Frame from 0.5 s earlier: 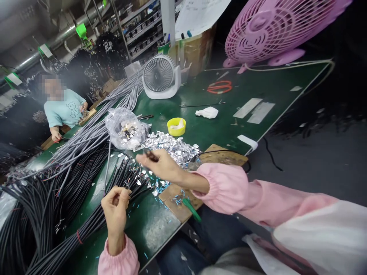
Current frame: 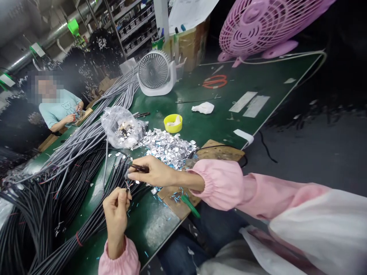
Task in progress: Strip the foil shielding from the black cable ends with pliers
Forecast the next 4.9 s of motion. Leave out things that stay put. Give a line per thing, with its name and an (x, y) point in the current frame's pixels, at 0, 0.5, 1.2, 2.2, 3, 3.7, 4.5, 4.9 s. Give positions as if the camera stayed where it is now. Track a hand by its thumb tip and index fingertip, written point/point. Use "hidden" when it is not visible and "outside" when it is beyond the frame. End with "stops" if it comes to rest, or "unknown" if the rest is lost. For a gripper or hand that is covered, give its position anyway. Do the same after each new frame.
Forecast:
small dark cutting pliers: (139, 168) (137, 180) (139, 178) (140, 180) (138, 178) (139, 179) (138, 173) (139, 175)
black cable: (124, 194) (116, 195) (116, 194) (117, 196) (120, 197) (125, 199) (122, 194) (125, 197)
left hand: (124, 188)/(131, 202) (117, 189)/(124, 192) (117, 191)/(120, 186) (121, 187)/(128, 195) (127, 189)/(131, 197) (128, 192)/(132, 206) (126, 188)/(130, 197) (128, 191)/(131, 203)
right hand: (128, 177)/(130, 182) (128, 184)/(125, 185) (127, 180)/(122, 185) (127, 179)/(123, 178) (128, 182)/(131, 187) (126, 194)/(137, 195) (125, 176)/(135, 181) (128, 176)/(138, 182)

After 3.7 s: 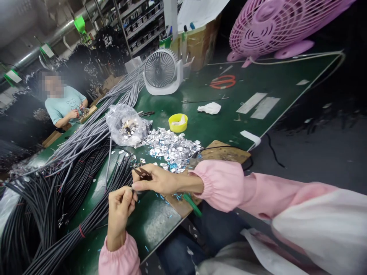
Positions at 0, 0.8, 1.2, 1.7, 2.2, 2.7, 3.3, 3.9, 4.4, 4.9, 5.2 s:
small dark cutting pliers: (143, 175) (143, 169) (144, 171) (144, 172) (145, 174) (144, 172) (146, 176) (144, 179) (148, 161) (146, 162) (144, 160)
left hand: (132, 187)/(135, 201) (130, 183)/(134, 193) (132, 186)/(134, 198) (134, 184)/(134, 195) (130, 182)/(132, 194) (133, 184)/(133, 194) (128, 184)/(129, 193) (132, 185)/(132, 193) (140, 185)/(143, 194) (144, 181)/(146, 183) (136, 178)/(138, 177)
right hand: (130, 188)/(141, 190) (130, 172)/(139, 177) (133, 171)/(143, 178) (135, 175)/(135, 178) (136, 178)/(134, 178) (136, 175)/(135, 179) (136, 179)/(133, 180) (138, 181)/(141, 188) (137, 162)/(138, 167) (134, 161)/(147, 171) (134, 160)/(140, 168)

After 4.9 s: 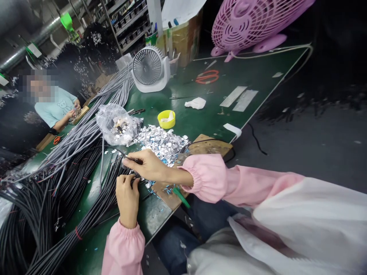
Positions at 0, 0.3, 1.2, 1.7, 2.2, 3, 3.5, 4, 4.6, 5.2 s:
small dark cutting pliers: (134, 160) (133, 159) (134, 169) (134, 169) (132, 170) (133, 173) (133, 172) (134, 173) (135, 162) (133, 174)
black cable: hidden (124, 181) (119, 189) (122, 188) (123, 189) (119, 189) (120, 190) (122, 189) (124, 188) (114, 191)
left hand: (136, 179)/(139, 180) (127, 177)/(130, 175) (122, 182)/(128, 183) (125, 181)/(127, 183) (127, 180)/(130, 181) (122, 182)/(129, 191) (123, 182)/(128, 186) (128, 182)/(131, 187) (130, 181)/(131, 186) (120, 184)/(121, 191)
right hand: (122, 161)/(135, 170) (122, 159)/(130, 167) (125, 173)/(132, 179) (127, 172)/(127, 177) (121, 172)/(128, 176) (126, 176)/(123, 180) (126, 177)/(123, 179) (128, 176)/(127, 180) (122, 167)/(130, 170) (123, 178)/(118, 177)

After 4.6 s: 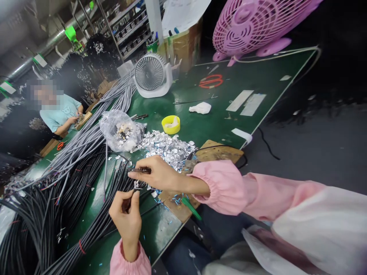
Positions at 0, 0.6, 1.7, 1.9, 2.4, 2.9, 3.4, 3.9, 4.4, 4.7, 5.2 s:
small dark cutting pliers: (142, 170) (140, 183) (141, 182) (141, 184) (145, 197) (140, 179) (141, 169) (140, 183) (140, 183) (140, 183) (142, 175)
black cable: (130, 198) (120, 201) (121, 199) (121, 200) (126, 201) (127, 199) (126, 197) (128, 198) (125, 197) (127, 198) (123, 204)
left hand: (136, 191)/(138, 197) (126, 194)/(127, 202) (123, 191)/(130, 198) (122, 193)/(130, 208) (125, 194)/(132, 214) (130, 195)/(133, 206) (132, 189)/(137, 194) (134, 191)/(138, 199) (133, 190)/(132, 199) (134, 190)/(137, 199) (127, 196)/(128, 205)
right hand: (128, 176)/(137, 178) (130, 188)/(125, 186) (131, 187)/(126, 185) (131, 191)/(126, 189) (134, 193)/(129, 196) (133, 186)/(136, 190) (130, 171)/(141, 180) (134, 185)/(130, 186) (133, 186)/(128, 181) (136, 185)/(133, 185) (130, 182)/(142, 189)

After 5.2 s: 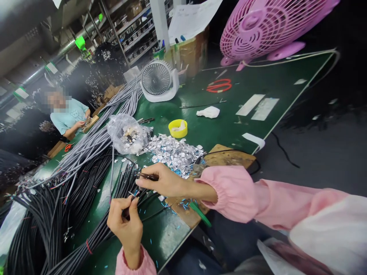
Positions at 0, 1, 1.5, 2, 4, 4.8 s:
small dark cutting pliers: (149, 176) (149, 186) (149, 186) (148, 187) (140, 179) (146, 172)
right hand: (137, 183)/(149, 190) (134, 189)/(130, 191) (134, 189)/(130, 193) (134, 189)/(130, 193) (132, 188)/(143, 196) (134, 174)/(139, 180)

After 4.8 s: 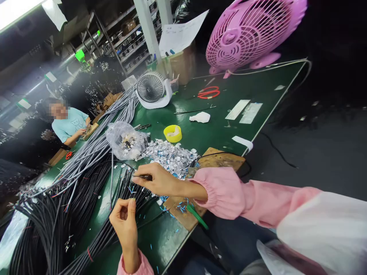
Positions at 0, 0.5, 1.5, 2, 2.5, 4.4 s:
small dark cutting pliers: (143, 177) (143, 185) (144, 187) (145, 187) (145, 184) (144, 198)
left hand: (132, 199)/(135, 210) (133, 197)/(136, 206) (133, 196)/(139, 202) stops
right hand: (132, 179)/(137, 185) (135, 188)/(134, 191) (141, 189)/(134, 192) (139, 190)/(135, 193) (132, 188)/(138, 194) (139, 196)/(138, 198)

